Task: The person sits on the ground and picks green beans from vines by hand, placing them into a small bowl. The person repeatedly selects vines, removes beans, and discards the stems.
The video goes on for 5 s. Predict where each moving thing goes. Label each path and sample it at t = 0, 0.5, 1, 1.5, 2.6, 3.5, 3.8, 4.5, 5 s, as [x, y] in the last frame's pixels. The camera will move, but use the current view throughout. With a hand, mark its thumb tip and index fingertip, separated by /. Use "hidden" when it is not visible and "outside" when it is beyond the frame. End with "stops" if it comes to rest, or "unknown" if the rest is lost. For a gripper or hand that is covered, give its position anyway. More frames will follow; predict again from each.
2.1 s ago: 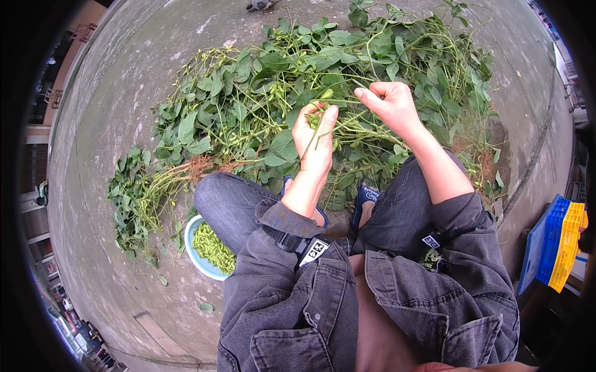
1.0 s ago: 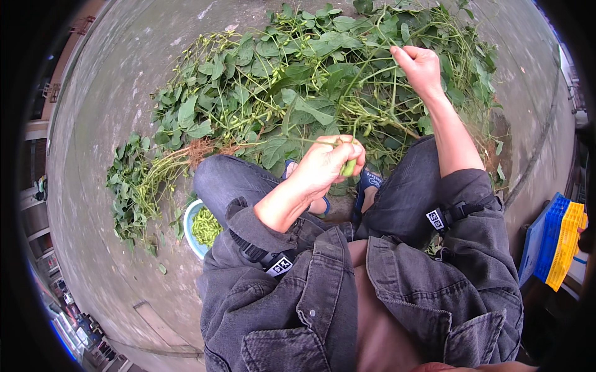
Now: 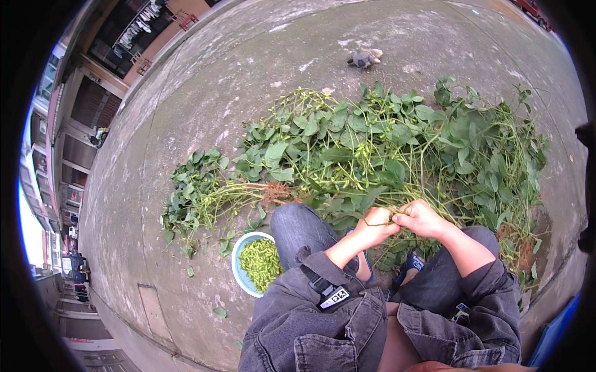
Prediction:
leafy soybean branch: [384, 191] [393, 174] [408, 150] [422, 153] [415, 202] [419, 198] [418, 195] [443, 183] [448, 170]
handful of green bean pods: hidden hidden hidden hidden hidden [424, 243] [423, 263] [402, 216] [414, 244]
left hand: [397, 226]/[399, 219] [344, 200]/[347, 205] [235, 245]/[241, 245] [317, 216]/[321, 212] [439, 221]/[438, 227] [434, 254]/[428, 262] [430, 287]/[420, 295] [402, 201]/[416, 207] [432, 236]/[434, 238]
right hand: [395, 218]/[405, 225] [434, 179]/[442, 193] [428, 160]/[428, 169] [457, 147]/[459, 162] [437, 206]/[440, 212] [440, 196]/[448, 204] [450, 188]/[456, 197] [475, 184]/[481, 197] [466, 187]/[473, 197]

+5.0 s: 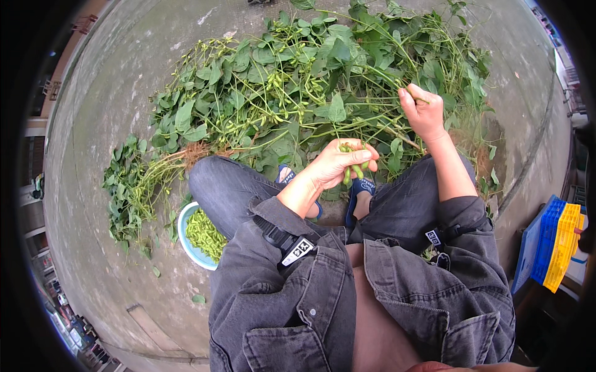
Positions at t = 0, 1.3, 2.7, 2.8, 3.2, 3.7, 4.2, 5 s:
leafy soybean branch: [372, 74] [539, 75] hidden hidden hidden hidden hidden hidden
large soybean plant with roots: [317, 107] [317, 107] [317, 107] [317, 107] [317, 107] [357, 68] outside [221, 55]
handful of green bean pods: [351, 165] [223, 198] hidden hidden hidden hidden hidden hidden
left hand: [370, 151]/[374, 153] [218, 178]/[226, 186] [192, 237]/[200, 237] [193, 238]/[200, 237] [193, 239]/[201, 238] [191, 240]/[198, 241] [183, 227]/[191, 225] [316, 127]/[308, 106]
right hand: [400, 90]/[411, 101] [563, 95]/[565, 95] [408, 99]/[405, 99] [421, 94]/[418, 93] [397, 128]/[399, 122] [412, 106]/[418, 108] [450, 19]/[439, 19] [351, 41]/[346, 50]

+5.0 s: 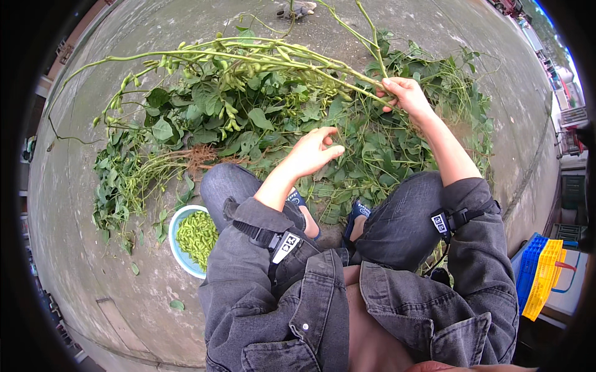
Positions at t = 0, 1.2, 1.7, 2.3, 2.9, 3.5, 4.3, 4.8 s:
large soybean plant with roots: [289, 63] [343, 78] [352, 89] [361, 98] [365, 98] [371, 103] stops
handful of green bean pods: hidden hidden hidden hidden [370, 149] [387, 147] [348, 168] [345, 163]
left hand: [340, 151]/[332, 130] [412, 149]/[406, 165] [380, 130]/[377, 121] [393, 137]/[388, 142] [376, 145]/[374, 132] [384, 139]/[392, 141] [351, 153]/[356, 149] [349, 152]/[345, 152]
right hand: [383, 79]/[376, 86] [398, 111]/[413, 121] [401, 135]/[411, 145] [389, 123]/[391, 129] [400, 113]/[405, 129] [393, 122]/[398, 137] [409, 114]/[408, 118] [401, 120]/[402, 130]

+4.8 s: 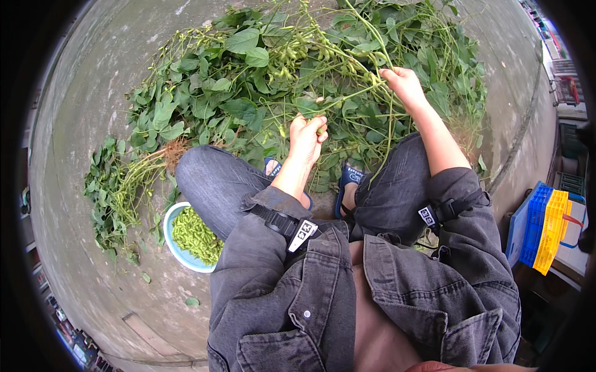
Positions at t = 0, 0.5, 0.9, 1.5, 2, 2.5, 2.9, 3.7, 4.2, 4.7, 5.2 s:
large soybean plant with roots: [345, 58] [330, 56] stops
thin soybean sprig with broad leaves: [326, 106] [300, 115] [295, 103] [345, 57] [328, 66] [301, 76] [286, 82] [287, 120] [295, 97] [321, 62] [310, 84]
handful of green bean pods: [321, 128] [332, 147] [327, 127] [312, 144] [308, 127] [304, 109] [300, 118] [319, 141] [335, 153] [303, 170] [307, 145]
left hand: [323, 115]/[319, 116] [341, 123]/[342, 130] [347, 125]/[341, 119] [313, 136]/[323, 139] [316, 161]/[310, 162] [298, 97]/[307, 99] [297, 100]/[313, 100] [324, 119]/[330, 132] [341, 136]/[344, 150] [306, 149]/[315, 158] [308, 143]/[324, 128]
right hand: [379, 71]/[383, 82] [336, 102]/[340, 112] [332, 98]/[341, 111] [371, 53]/[376, 69] [362, 96]/[356, 88] [343, 90]/[346, 96] [333, 100]/[339, 97] [317, 112]/[324, 116] [323, 94]/[332, 98] [350, 61]/[354, 66] [335, 76]/[342, 79]

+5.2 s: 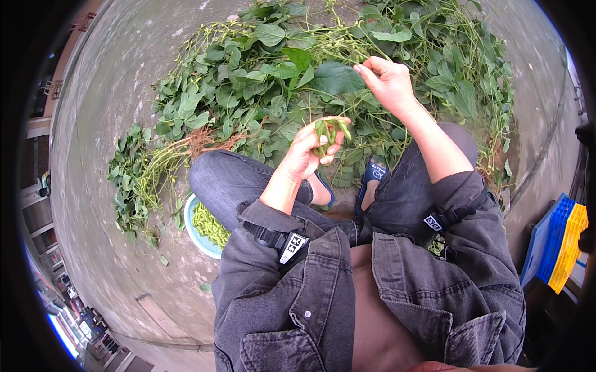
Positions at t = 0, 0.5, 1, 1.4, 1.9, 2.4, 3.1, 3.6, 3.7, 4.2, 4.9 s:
large soybean plant with roots: [354, 46] [354, 46] [354, 46] [354, 46] [354, 46] [354, 46] [364, 56] [379, 69] [376, 68] [362, 68] [335, 58]
thin soybean sprig with broad leaves: [331, 76] [322, 85] [324, 86] [357, 55] [333, 68] [317, 129] hidden hidden hidden hidden hidden
long soybean stem with pods: hidden hidden hidden hidden hidden hidden hidden [348, 20] [335, 34] [316, 43] [382, 26]
handful of green bean pods: [326, 137] [331, 143] [329, 160] [185, 227] hidden hidden hidden hidden hidden hidden hidden
handful of green bean pods: hidden hidden hidden hidden hidden [337, 172] hidden hidden hidden hidden [308, 106]
left hand: [327, 135]/[344, 121] [338, 136]/[343, 135] [335, 148]/[339, 165] [175, 217]/[184, 216] [228, 168]/[231, 154] [337, 183]/[335, 191] [346, 109]/[354, 110] [402, 114]/[399, 92] [404, 115]/[400, 101] [389, 111]/[389, 124] [298, 91]/[313, 88]
right hand: [355, 69]/[363, 72] [346, 79]/[354, 80] [355, 73]/[363, 75] [384, 61]/[387, 66] [361, 69]/[365, 75] [344, 125]/[356, 124] [397, 78]/[395, 79] [412, 100]/[405, 104] [409, 104]/[403, 107] [368, 93]/[377, 95] [394, 60]/[388, 69]

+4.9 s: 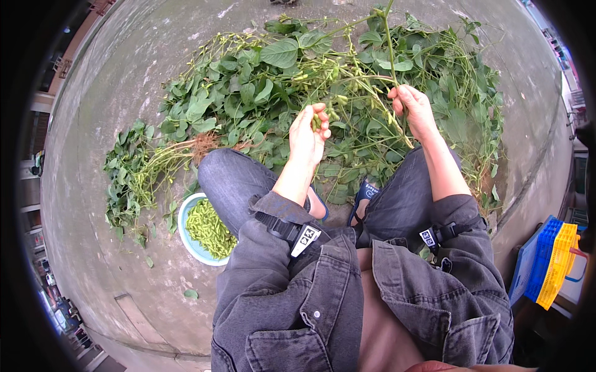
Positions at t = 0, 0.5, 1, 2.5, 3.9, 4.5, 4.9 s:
long soybean stem with pods: [389, 56] [373, 41] [389, 50] [344, 61] [369, 58] [375, 64] [408, 47]
handful of green bean pods: [317, 121] [350, 113] [356, 159] [324, 161] [331, 145] [334, 189] [257, 233]
left hand: [310, 107]/[323, 106] [337, 97]/[353, 108] [361, 138]/[366, 152] [335, 131]/[342, 138] [314, 128]/[331, 130] [344, 160]/[347, 176] [256, 209]/[263, 219]
right hand: [397, 86]/[390, 95] [357, 73]/[372, 80] [369, 72]/[381, 79] [341, 128]/[350, 120] [356, 87]/[379, 101] [358, 97]/[379, 109] [406, 56]/[417, 70]

